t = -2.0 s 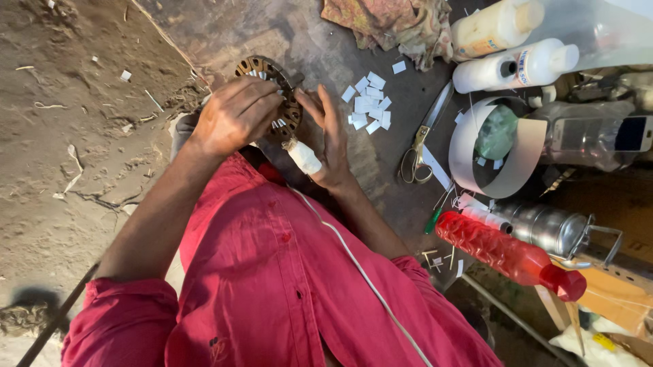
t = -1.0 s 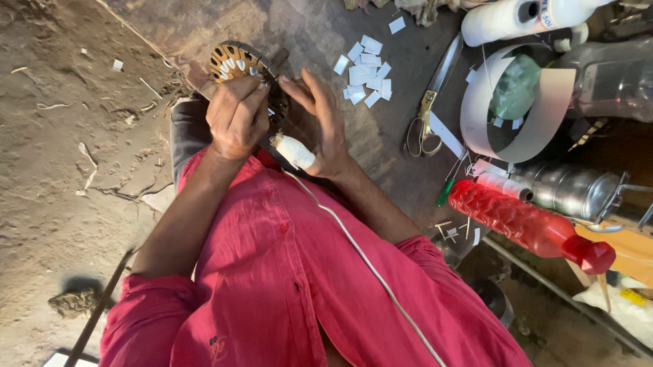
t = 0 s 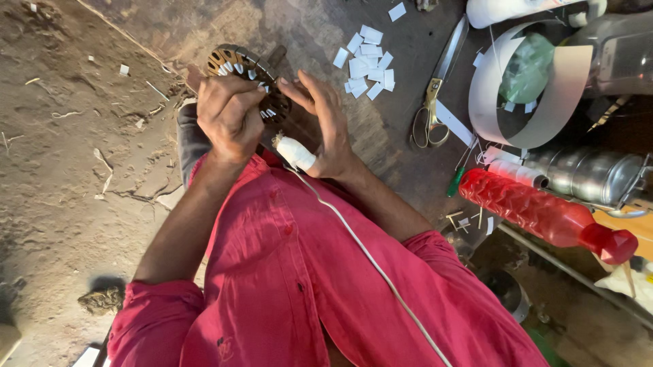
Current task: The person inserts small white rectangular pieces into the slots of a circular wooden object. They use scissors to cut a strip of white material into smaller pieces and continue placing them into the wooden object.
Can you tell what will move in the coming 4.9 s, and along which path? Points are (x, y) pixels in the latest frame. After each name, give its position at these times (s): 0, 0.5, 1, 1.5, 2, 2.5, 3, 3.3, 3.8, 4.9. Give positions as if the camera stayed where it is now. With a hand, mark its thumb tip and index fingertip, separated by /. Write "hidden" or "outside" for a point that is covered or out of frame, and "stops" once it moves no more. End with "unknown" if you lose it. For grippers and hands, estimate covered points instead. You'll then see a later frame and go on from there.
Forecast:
round slotted brown disc with shaft: (247, 86) (251, 82) (253, 86) (251, 84) (253, 82) (261, 81) (264, 82) (262, 91) (264, 102) (249, 124)
small white rectangular piece: (265, 89) (268, 87) (266, 89) (261, 85) (263, 83) (274, 83) (279, 83) (280, 96) (280, 96) hidden
left hand: (254, 97)/(261, 91) (255, 94)/(262, 88) (266, 96)/(261, 90) (259, 94)/(258, 89) (255, 89)/(254, 89) (265, 85)/(263, 88) (266, 102)/(271, 90) (264, 94)/(259, 51) (267, 116)/(291, 79) (273, 151)/(279, 141)
right hand: (279, 143)/(306, 72) (278, 139)/(307, 70) (278, 140)/(307, 70) (276, 139)/(303, 70) (279, 139)/(306, 70) (281, 137)/(311, 70) (286, 141)/(312, 77) (286, 142)/(310, 78) (285, 150)/(309, 90) (308, 179)/(313, 114)

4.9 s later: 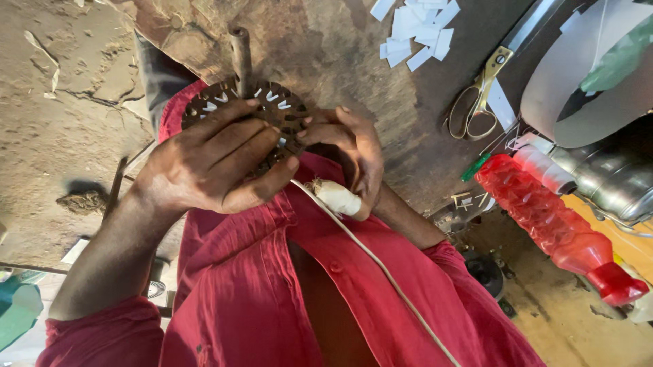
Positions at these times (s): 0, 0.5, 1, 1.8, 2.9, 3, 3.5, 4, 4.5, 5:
round slotted brown disc with shaft: (246, 124) (253, 127) (279, 98) (260, 67) (260, 67) (260, 67) (260, 67) (260, 67) (234, 15) (235, 20)
small white rectangular piece: hidden hidden hidden hidden (338, 189) (339, 189) (334, 190) (297, 161) outside (265, 1)
left hand: (279, 157)/(289, 159) (277, 156)/(303, 161) (272, 104)/(305, 64) (357, 139)/(375, 129) (326, 225)/(335, 217) (327, 225)/(334, 217) (321, 216)/(323, 212) (285, 172)/(281, 174) (239, 7)/(237, 2) (247, 9)/(249, 11)
right hand: (322, 189)/(342, 106) (322, 195)/(344, 105) (332, 190)/(352, 85) (449, 165)/(494, 116) (338, 201)/(346, 183) (335, 201)/(347, 182) (331, 203)/(342, 188) (343, 177)/(367, 127) (272, 108)/outside (270, 123)/(333, 5)

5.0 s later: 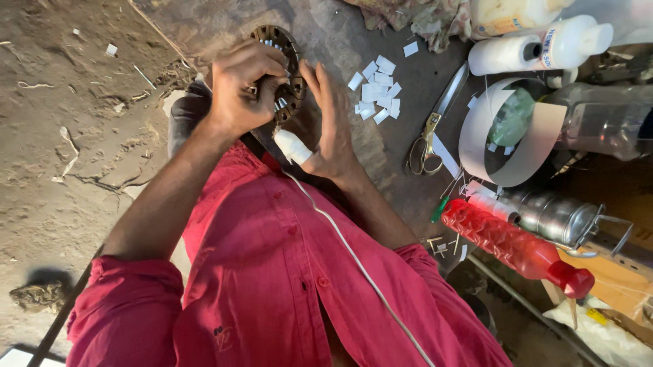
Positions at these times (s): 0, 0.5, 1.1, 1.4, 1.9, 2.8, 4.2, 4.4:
round slotted brown disc with shaft: (273, 73) (275, 76) (280, 81) (283, 86) (284, 94) (264, 112) (302, 84) (296, 66)
small white rectangular piece: (286, 74) (286, 80) (291, 84) (293, 86) (293, 86) hidden hidden hidden
left hand: (275, 78)/(278, 75) (279, 84)/(281, 83) (273, 86)/(286, 85) (286, 89)/(289, 69) (293, 110)/(329, 75) (288, 129)/(298, 115) (307, 100)/(315, 56) (342, 163)/(349, 148)
right hand: (280, 135)/(323, 66) (281, 141)/(323, 73) (285, 148)/(323, 76) (286, 147)/(328, 81) (295, 162)/(325, 94) (315, 180)/(316, 144) (396, 142)/(384, 76) (467, 171)/(472, 96)

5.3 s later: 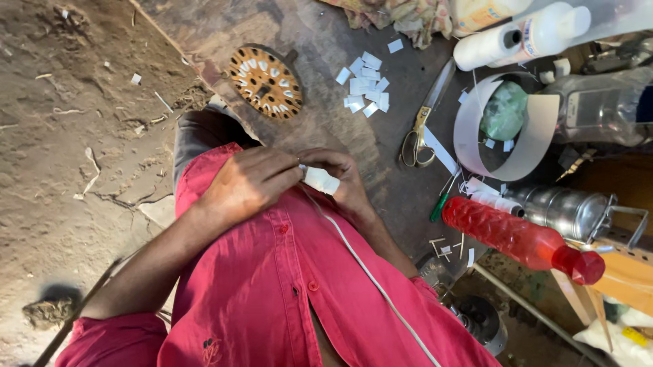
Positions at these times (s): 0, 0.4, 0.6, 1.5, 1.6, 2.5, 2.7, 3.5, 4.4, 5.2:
round slotted brown disc with shaft: (266, 82) (266, 82) (266, 82) (266, 82) (266, 82) (246, 69) (244, 66) (251, 73) (277, 114) (270, 107)
small white rectangular piece: (302, 168) (292, 169) (291, 169) (281, 164) (261, 144) (261, 72) (259, 75) (263, 85) hidden hidden
left hand: (286, 183)/(297, 171) (287, 182)/(289, 167) (284, 180)/(285, 168) (272, 163)/(271, 161) (254, 145)/(252, 144) (242, 72)/(249, 69) (245, 72)/(247, 70) (247, 84)/(257, 80) (287, 132)/(261, 90) (279, 102)/(256, 65)
right hand: (308, 181)/(303, 163) (297, 187)/(296, 171) (293, 187)/(295, 169) (291, 171)/(297, 145) (293, 155)/(314, 107) (257, 127)/(278, 39) (257, 129)/(278, 39) (261, 135)/(284, 50) (317, 94)/(310, 25) (320, 79)/(303, 26)

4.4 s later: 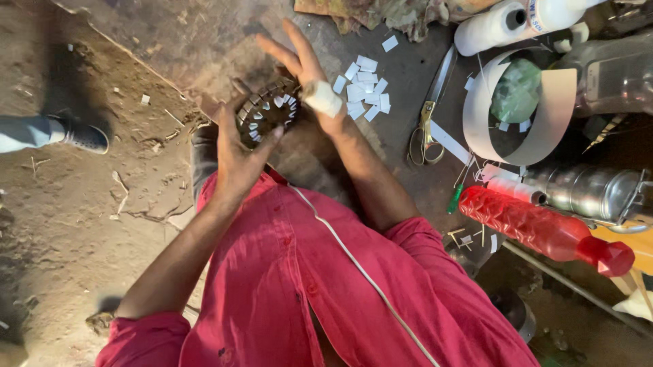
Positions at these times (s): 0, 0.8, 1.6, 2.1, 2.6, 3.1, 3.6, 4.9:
round slotted brown disc with shaft: (269, 112) (261, 108) (284, 145) (282, 148) (274, 133) (260, 101) (244, 85) (234, 104)
left hand: (281, 130)/(248, 92) (268, 101)/(237, 67) (290, 158)/(295, 134) (293, 165)/(302, 152) (274, 145)/(281, 112) (218, 94)/(225, 58) (207, 89)/(201, 48) (190, 103)/(198, 69)
right hand: (300, 89)/(286, 13) (303, 72)/(280, 16) (356, 108)/(312, 85) (354, 107)/(308, 87) (355, 109)/(317, 86) (377, 119)/(381, 101) (319, 145)/(323, 114) (329, 141)/(328, 110)

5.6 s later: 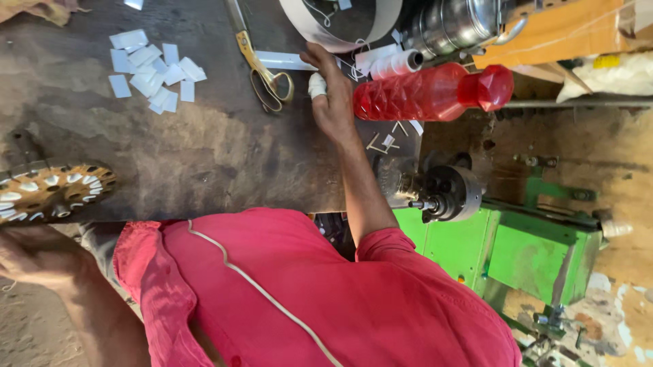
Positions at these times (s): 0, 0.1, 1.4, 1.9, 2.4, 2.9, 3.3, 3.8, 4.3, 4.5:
long flat white strip: (288, 61) (287, 62) (132, 168) (113, 162) stops
wide white band curled into a loop: (342, 10) (342, 10) (342, 10) (342, 10) (342, 10) outside outside outside hidden hidden
left hand: outside/(18, 231) outside/(9, 227) (122, 202)/(112, 200) (107, 214)/(131, 224) (102, 211)/(125, 213) (87, 245)/(112, 237) (93, 237)/(112, 233) (111, 230)/(111, 230) (194, 180)/(181, 150) (199, 189)/(187, 156)
right hand: (316, 86)/(310, 52) (315, 95)/(307, 48) outside outside outside (308, 21)/outside (318, 23)/outside (285, 121)/(276, 88) (207, 150)/(178, 129) (207, 119)/(189, 98)

